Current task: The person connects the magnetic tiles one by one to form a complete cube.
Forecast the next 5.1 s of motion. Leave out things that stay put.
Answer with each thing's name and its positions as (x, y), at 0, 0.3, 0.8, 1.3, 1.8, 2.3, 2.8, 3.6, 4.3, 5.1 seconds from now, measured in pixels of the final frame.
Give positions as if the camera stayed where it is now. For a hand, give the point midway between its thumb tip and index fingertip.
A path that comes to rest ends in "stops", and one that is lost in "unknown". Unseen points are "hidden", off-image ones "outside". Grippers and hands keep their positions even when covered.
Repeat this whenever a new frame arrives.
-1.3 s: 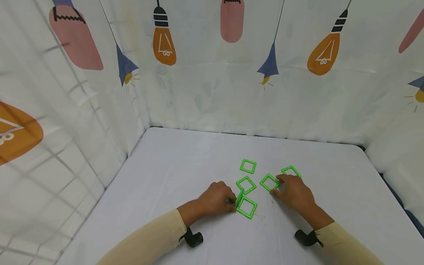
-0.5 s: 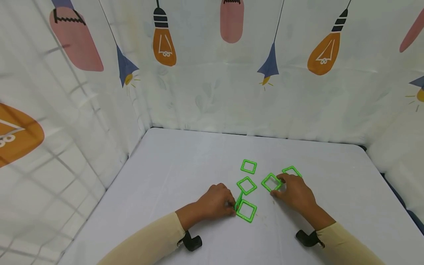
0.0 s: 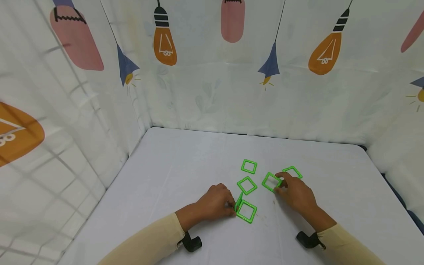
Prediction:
green square magnetic tile: (272, 182) (272, 182) (272, 184) (269, 186) (266, 188) (263, 191) (258, 193) (254, 195) (251, 197) (250, 197)
right hand: (271, 185) (273, 184) (272, 186) (270, 188) (266, 191) (263, 194) (259, 196) (255, 197) (251, 201) (250, 202)

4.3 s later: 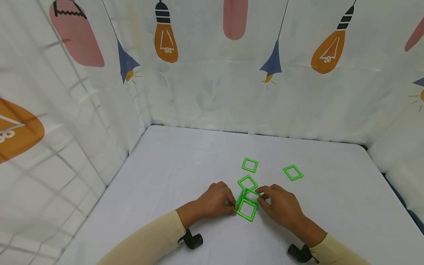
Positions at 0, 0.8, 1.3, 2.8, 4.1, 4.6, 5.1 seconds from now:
green square magnetic tile: (252, 196) (251, 196) (251, 197) (252, 197) (243, 197) (239, 198) (238, 198)
green square magnetic tile: (240, 201) (240, 200) (240, 200) (240, 200) (239, 208) (240, 211) (240, 211)
left hand: (230, 214) (231, 213) (230, 213) (231, 214) (228, 204) (228, 208) (229, 210)

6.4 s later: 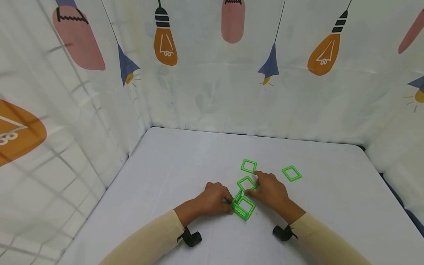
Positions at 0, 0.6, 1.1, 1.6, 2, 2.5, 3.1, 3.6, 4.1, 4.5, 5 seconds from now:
green square magnetic tile: (247, 185) (249, 182) (253, 182) (255, 182) (257, 184) (255, 186) (253, 190) (251, 192) (250, 195) stops
right hand: (245, 185) (247, 186) (251, 185) (254, 183) (256, 186) (255, 189) (253, 193) (251, 196) (250, 198) stops

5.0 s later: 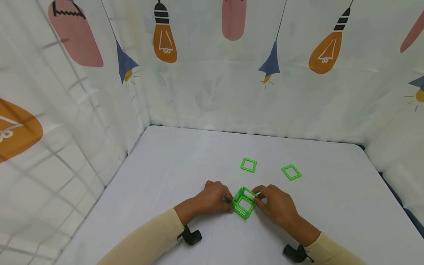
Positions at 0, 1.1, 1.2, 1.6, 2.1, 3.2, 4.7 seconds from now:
green square magnetic tile: (237, 197) (237, 196) (237, 196) (238, 196) (237, 196) (238, 200) (241, 210)
green square magnetic tile: (249, 196) (249, 196) (249, 196) (249, 196) (249, 195) (245, 191) (238, 197)
green square magnetic tile: (240, 211) (239, 211) (240, 211) (240, 211) (240, 210) (248, 209) (254, 206)

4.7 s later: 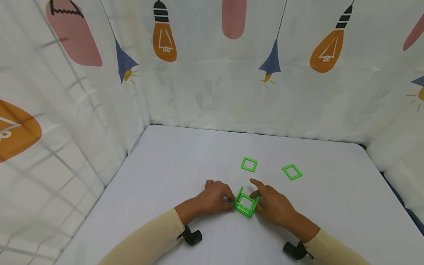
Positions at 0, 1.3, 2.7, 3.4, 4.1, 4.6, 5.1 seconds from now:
green square magnetic tile: (249, 164) (249, 164) (249, 165) (250, 164) (252, 164) (255, 167) (256, 171)
right hand: (248, 195) (256, 171) (250, 163) (250, 164) (250, 165) (253, 167) (256, 172)

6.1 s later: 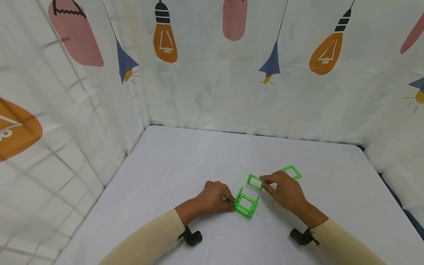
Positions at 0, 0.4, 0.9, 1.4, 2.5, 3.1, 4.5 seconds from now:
green square magnetic tile: (255, 183) (253, 186) (252, 190) (251, 192) (250, 194) (250, 195) (247, 192)
right hand: (257, 185) (254, 189) (253, 193) (252, 195) (252, 196) (254, 197) (247, 201)

